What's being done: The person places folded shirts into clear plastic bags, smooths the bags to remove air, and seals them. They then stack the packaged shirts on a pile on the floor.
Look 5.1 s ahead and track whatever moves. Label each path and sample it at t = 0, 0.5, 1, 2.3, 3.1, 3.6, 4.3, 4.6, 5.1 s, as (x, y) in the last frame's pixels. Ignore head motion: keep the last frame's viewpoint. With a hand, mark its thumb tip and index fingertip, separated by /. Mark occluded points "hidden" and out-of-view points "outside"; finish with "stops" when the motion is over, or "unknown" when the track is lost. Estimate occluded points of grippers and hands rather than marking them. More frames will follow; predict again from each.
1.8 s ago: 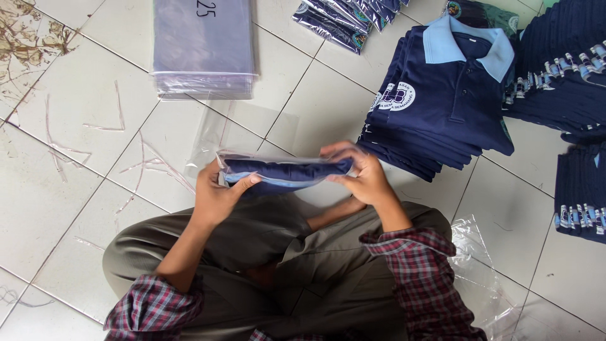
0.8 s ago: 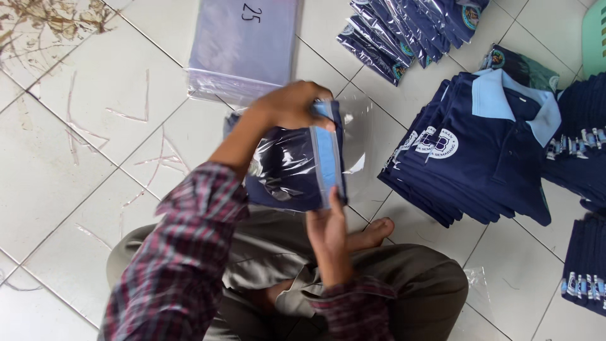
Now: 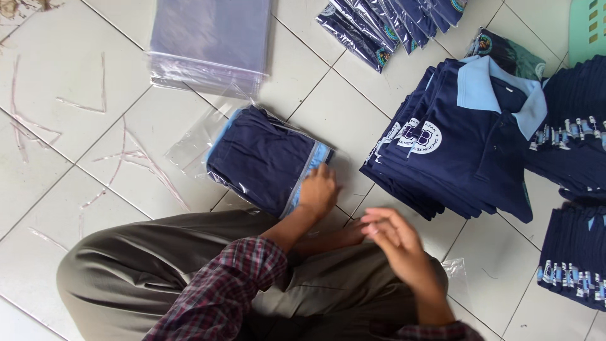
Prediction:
folded navy shirt in clear plastic bag: (271, 165) (272, 158) (268, 153) (275, 162) stops
left hand: (344, 192)/(332, 179) (330, 177)/(330, 179) (338, 176)/(336, 180) (212, 158)/(202, 155) (206, 167)/(206, 159) (204, 173)/(203, 167) stops
right hand: (373, 228)/(368, 212) (331, 193)/(328, 195) (279, 170)/(265, 142) (255, 190)/(239, 180) (252, 171)/(242, 154) (240, 162)/(220, 147) (256, 168)/(244, 141) (253, 163)/(248, 129) (257, 158)/(250, 130)

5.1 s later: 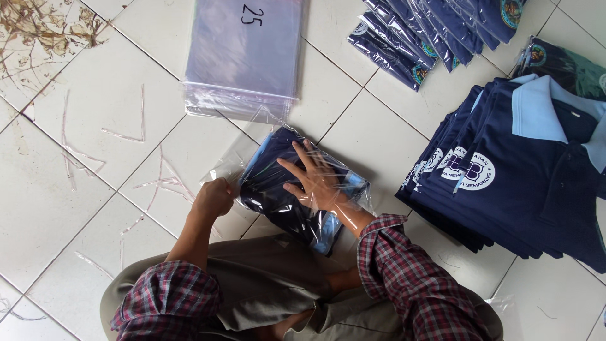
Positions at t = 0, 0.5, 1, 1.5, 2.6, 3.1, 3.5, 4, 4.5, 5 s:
folded navy shirt in clear plastic bag: (301, 189) (305, 191) (304, 191) (319, 208) (339, 253) (328, 257) (324, 256) (334, 254) (345, 261) (347, 272)
left hand: (229, 198)/(230, 193) (244, 182)/(240, 184) (277, 174)/(253, 160) (335, 202)/(339, 151) (307, 260)/(296, 235) (290, 226)/(285, 226) (288, 224)/(287, 222) (317, 263)/(319, 259) (399, 289)/(407, 290) (397, 299)/(390, 298)
right hand: (286, 186)/(279, 159) (355, 242)/(338, 212) (361, 188)/(373, 185) (348, 199)/(364, 191) (406, 245)/(422, 207) (414, 258)/(413, 230) (414, 248)/(397, 238) (384, 251)/(382, 250) (376, 261)/(373, 258) (377, 274)/(369, 273)

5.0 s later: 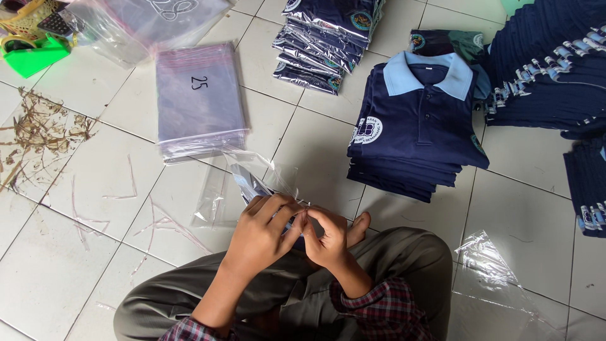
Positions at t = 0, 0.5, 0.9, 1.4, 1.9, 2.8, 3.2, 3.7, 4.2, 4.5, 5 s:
folded navy shirt in clear plastic bag: (275, 210) (277, 206) (277, 203) (278, 201) (282, 198) (290, 205) (279, 207) (281, 205) (277, 198) (276, 191) (274, 193)
left hand: (302, 210)/(301, 213) (303, 209)/(301, 212) (300, 204)/(303, 205) (311, 204)/(308, 207) (304, 202)/(301, 202) (30, 166)/(24, 155) (134, 232)/(139, 203) (244, 191)/(242, 182) (238, 171)/(238, 169) (241, 158)/(239, 156) (232, 153)/(230, 154)
right hand: (307, 213)/(300, 215) (309, 213)/(303, 216) (310, 212)/(304, 212) (315, 209)/(306, 206) (315, 209)/(305, 210) (333, 192)/(328, 190) (322, 195)/(321, 192) (334, 174)/(331, 164) (307, 156)/(311, 149) (296, 135)/(297, 132) (301, 136)/(304, 136)

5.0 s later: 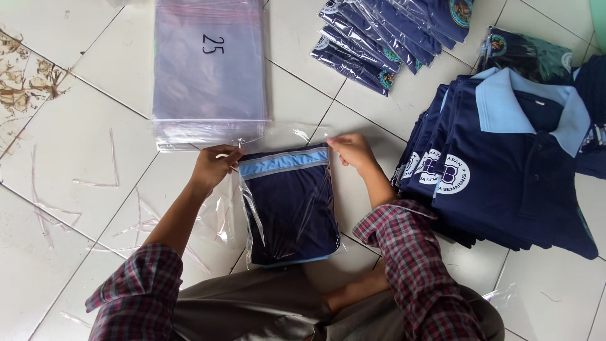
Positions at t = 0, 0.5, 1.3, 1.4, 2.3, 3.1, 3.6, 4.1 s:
left hand: (246, 152)/(242, 152) (239, 153)/(238, 150) (237, 153)/(238, 150) (239, 153)/(239, 149) (232, 153)/(236, 141) (233, 153)/(237, 139) (237, 147)/(237, 143) (237, 147)/(236, 145)
right hand: (330, 139)/(332, 139) (325, 136)/(324, 135) (327, 139)/(326, 124) (327, 139)/(324, 126) (317, 135)/(315, 124) (321, 111)/(320, 115) (286, 110)/(292, 130) (290, 121)/(291, 125)

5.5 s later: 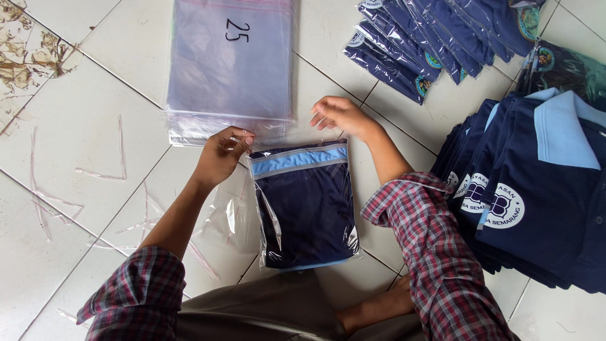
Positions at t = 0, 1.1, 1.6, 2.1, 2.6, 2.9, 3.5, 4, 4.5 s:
left hand: (253, 138)/(254, 135) (250, 151)/(253, 144) (241, 142)/(251, 146) (252, 155)/(249, 148) (249, 160)/(249, 150) (244, 154)/(248, 146) (231, 142)/(237, 143) (235, 153)/(238, 138) (323, 179)/(317, 171)
right hand: (316, 109)/(312, 114) (341, 136)/(344, 129) (355, 114)/(344, 133) (342, 136)/(342, 130) (352, 132)/(346, 129) (353, 129)/(346, 128) (323, 134)/(325, 123) (329, 115)/(330, 112) (329, 110)/(330, 108)

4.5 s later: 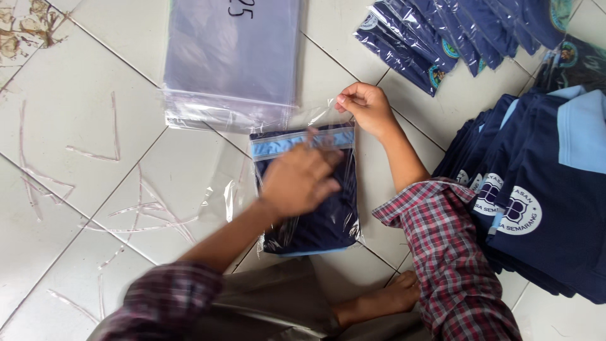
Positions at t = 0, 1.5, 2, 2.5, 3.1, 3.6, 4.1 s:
left hand: (326, 172)/(320, 163) (262, 131)/(256, 125) (251, 125)/(255, 125) (251, 128)/(250, 129) (250, 155)/(250, 135) (253, 171)/(256, 143) (254, 163)/(251, 138)
right hand: (336, 98)/(337, 97) (352, 123)/(352, 115) (354, 116)/(355, 119) (355, 118)/(355, 118) (361, 133)/(356, 122) (367, 152)/(361, 132) (358, 159)/(364, 131)

